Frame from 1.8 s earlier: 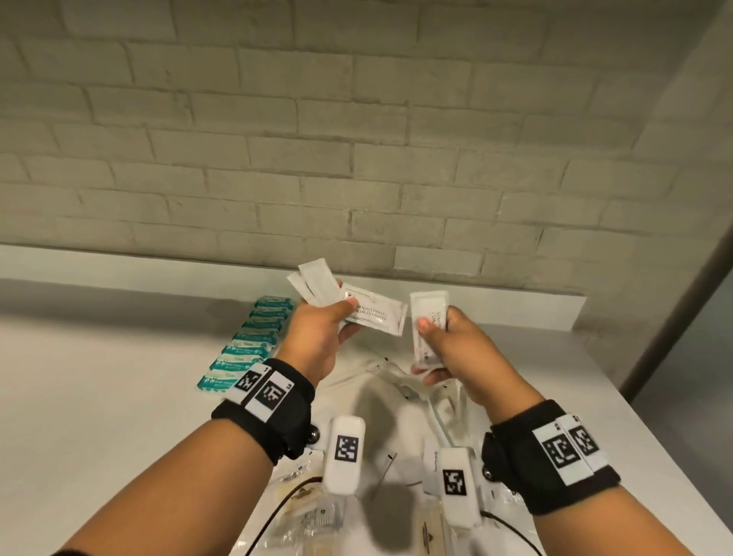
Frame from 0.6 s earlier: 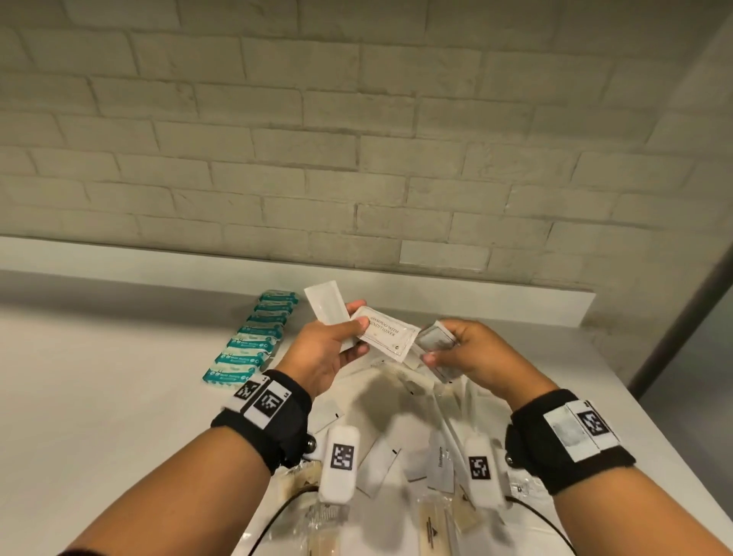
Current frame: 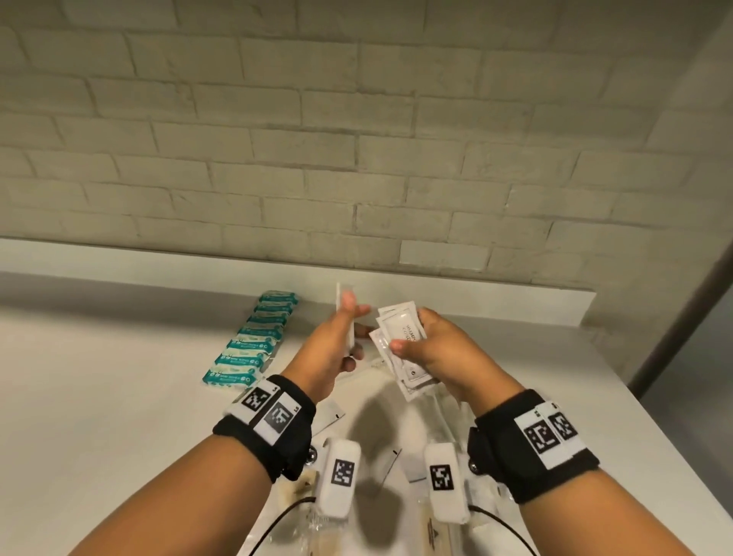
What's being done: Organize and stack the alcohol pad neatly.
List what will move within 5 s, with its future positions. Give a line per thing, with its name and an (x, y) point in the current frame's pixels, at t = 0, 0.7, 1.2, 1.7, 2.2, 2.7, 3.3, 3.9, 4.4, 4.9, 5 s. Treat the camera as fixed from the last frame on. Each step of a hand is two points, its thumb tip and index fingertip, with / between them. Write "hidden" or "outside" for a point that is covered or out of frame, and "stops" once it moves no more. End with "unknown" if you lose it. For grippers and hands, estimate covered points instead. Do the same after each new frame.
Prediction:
bunch of white printed sachets: (403, 346) (428, 315) (361, 346) (351, 368) (326, 359) (310, 334) (328, 343) (334, 307) stops
left hand: (353, 295)/(379, 312) (373, 388)/(385, 346) (375, 325)/(388, 333) (372, 359)/(381, 356) (344, 310)/(365, 316) (310, 316)/(309, 312) (314, 356)/(323, 320) (315, 299)/(317, 295) (314, 299)/(311, 296) (321, 307)/(314, 300) (318, 310)/(314, 305)
right hand: (391, 344)/(392, 320) (421, 322)/(415, 312) (356, 352)/(360, 325) (339, 410)/(335, 284) (309, 403)/(305, 282) (323, 339)/(325, 341) (335, 347)/(346, 330) (340, 312)/(338, 293) (350, 303)/(352, 296) stops

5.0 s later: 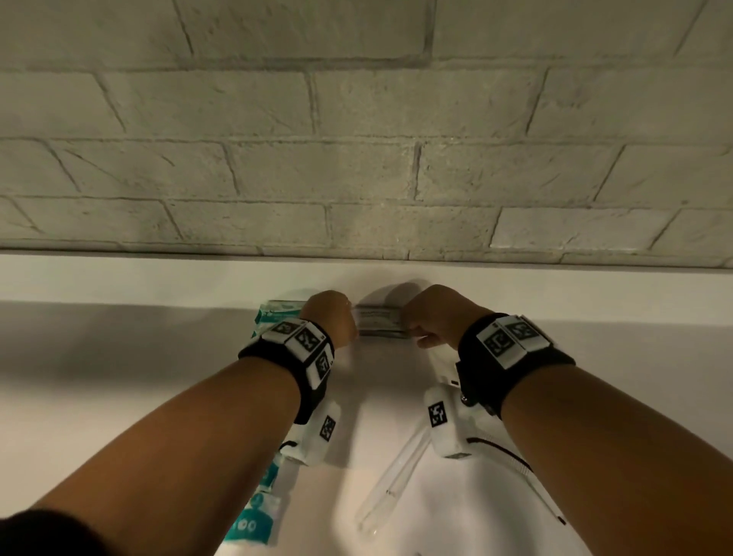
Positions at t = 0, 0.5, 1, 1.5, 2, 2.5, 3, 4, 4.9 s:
left hand: (352, 329)/(343, 317) (384, 337)/(362, 306) outside/(566, 531) (624, 515)/(569, 498) (612, 509)/(576, 473) outside outside outside outside
right hand: (406, 324)/(404, 317) (455, 327)/(437, 310) outside/(630, 545) outside outside outside outside outside outside

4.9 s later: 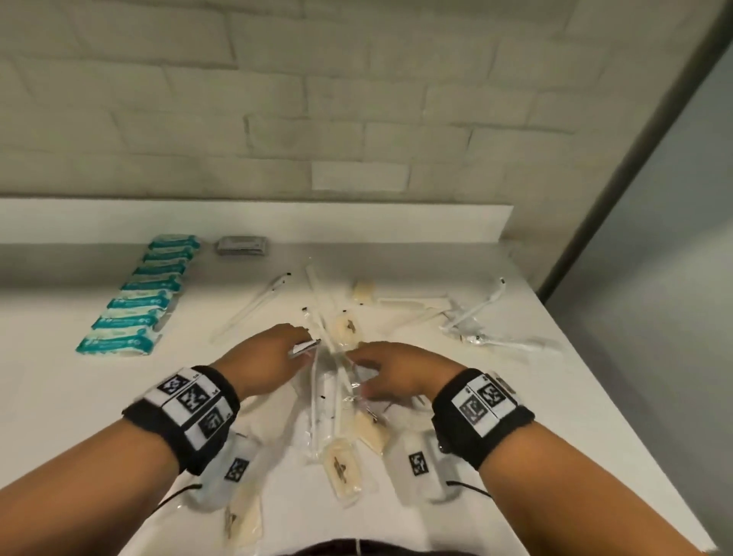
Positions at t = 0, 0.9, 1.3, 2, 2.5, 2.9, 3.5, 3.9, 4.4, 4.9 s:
bunch of white printed sachets: (305, 346) (343, 331) (329, 325) (330, 293) (268, 306) (287, 286) (278, 271) (281, 265) (280, 285) (310, 283)
left hand: (310, 351)/(313, 342) (362, 327)/(357, 334) (347, 310)/(348, 317) (346, 302)/(351, 281) (261, 285)/(286, 281) (273, 282)/(282, 279) (290, 295)/(290, 266) (283, 295)/(285, 267) (279, 312)/(283, 286) (229, 316)/(225, 290)
right hand: (360, 391)/(346, 359) (452, 336)/(449, 291) (432, 313)/(428, 292) (365, 301)/(359, 259) (367, 256)/(370, 248) (323, 250)/(320, 250) (276, 293)/(299, 263) (290, 274)/(296, 267) (289, 289)/(286, 283) (318, 289)/(316, 283)

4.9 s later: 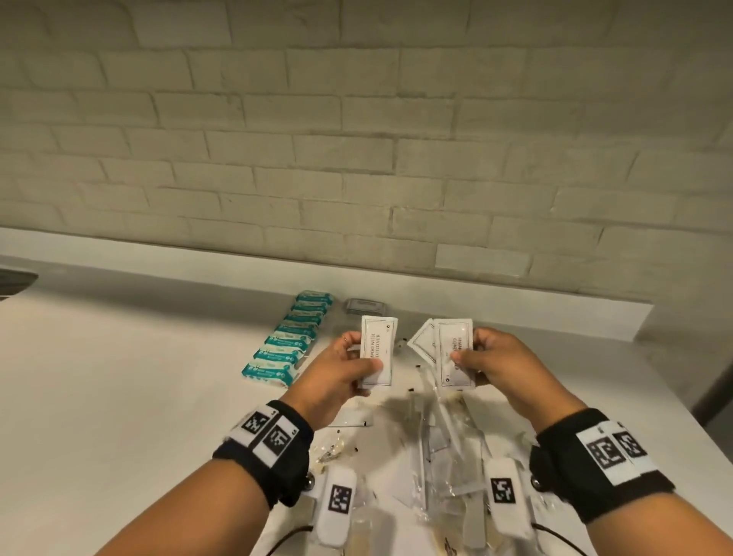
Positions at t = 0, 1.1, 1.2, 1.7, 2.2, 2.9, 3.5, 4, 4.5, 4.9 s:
bunch of white printed sachets: (447, 350) (378, 350) (383, 345) (373, 347) (360, 355) (357, 316) (369, 298) stops
left hand: (377, 365)/(374, 342) (394, 320)/(410, 322) (390, 317)/(407, 321) (388, 317)/(399, 305) (390, 331)/(404, 332) (364, 299)/(370, 295) (360, 286)/(355, 286) (354, 307)/(358, 291) (363, 300)/(355, 278) (385, 396)/(384, 376)
right hand: (452, 357)/(450, 350) (385, 350)/(379, 337) (395, 341)/(392, 335) (379, 348)/(381, 330) (359, 396)/(347, 278) (361, 323)/(362, 327) (374, 292)/(376, 297) (375, 303)/(373, 289) (390, 299)/(399, 289) (453, 412)/(451, 382)

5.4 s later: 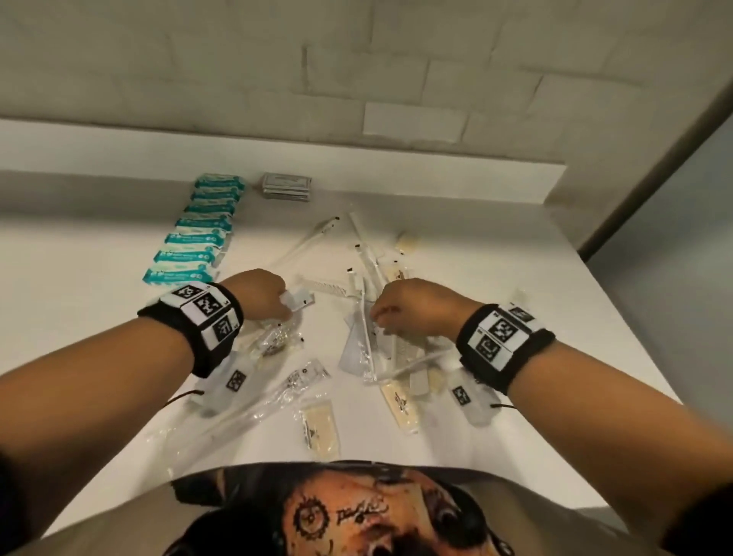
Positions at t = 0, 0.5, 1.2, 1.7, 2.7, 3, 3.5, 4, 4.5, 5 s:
bunch of small white alcohol pads: (298, 300) (354, 337) (362, 330) (323, 257) (334, 229) (342, 224) (337, 232) (302, 236) (367, 206) (341, 228)
left hand: (291, 311)/(275, 305) (372, 356)/(345, 341) (361, 349)/(342, 329) (335, 254)/(335, 243) (356, 247)/(351, 226) (361, 246)/(359, 225) (356, 264)/(357, 245) (308, 237)/(317, 233) (305, 224)/(324, 235) (329, 234)/(320, 208)
right hand: (381, 322)/(377, 324) (391, 322)/(378, 302) (412, 351)/(402, 325) (396, 253)/(411, 234) (403, 215)/(425, 212) (389, 221)/(419, 211) (373, 239)/(382, 230) (392, 203)/(389, 205) (383, 215)/(370, 183) (343, 235)/(340, 232)

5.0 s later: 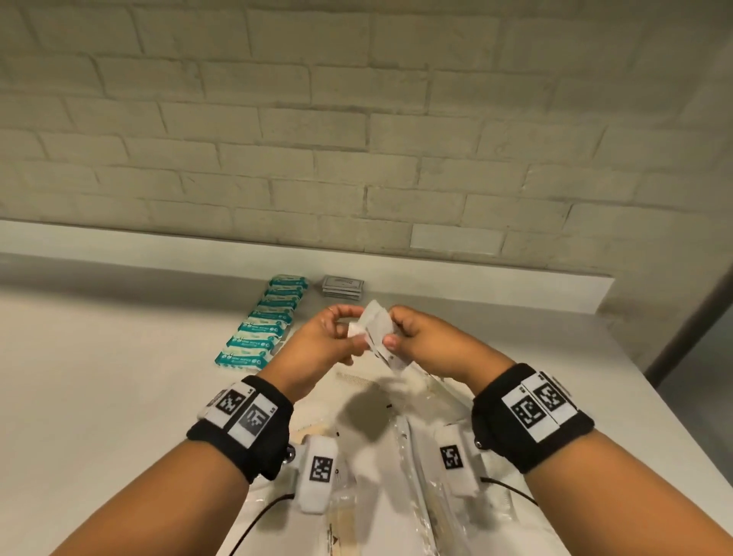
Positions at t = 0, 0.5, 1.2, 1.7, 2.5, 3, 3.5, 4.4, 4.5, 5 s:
bunch of small white alcohol pads: (379, 332) (341, 330) (318, 316) (332, 299) (335, 307) stops
left hand: (368, 337)/(364, 314) (362, 326)/(366, 313) (316, 290)/(320, 277) (325, 273)/(311, 269) (333, 311)/(332, 309) (325, 313)/(327, 311) (328, 300)/(322, 285) (476, 433)/(489, 428) (485, 439)/(481, 425) (447, 399)/(441, 407)
right hand: (381, 339)/(378, 336) (335, 373)/(347, 282) (333, 326)/(332, 327) (336, 304)/(339, 303) (342, 321)/(347, 315) (342, 312)/(344, 311) (364, 308)/(367, 296) (567, 458)/(557, 454) (578, 463)/(562, 449) (567, 413)/(556, 393)

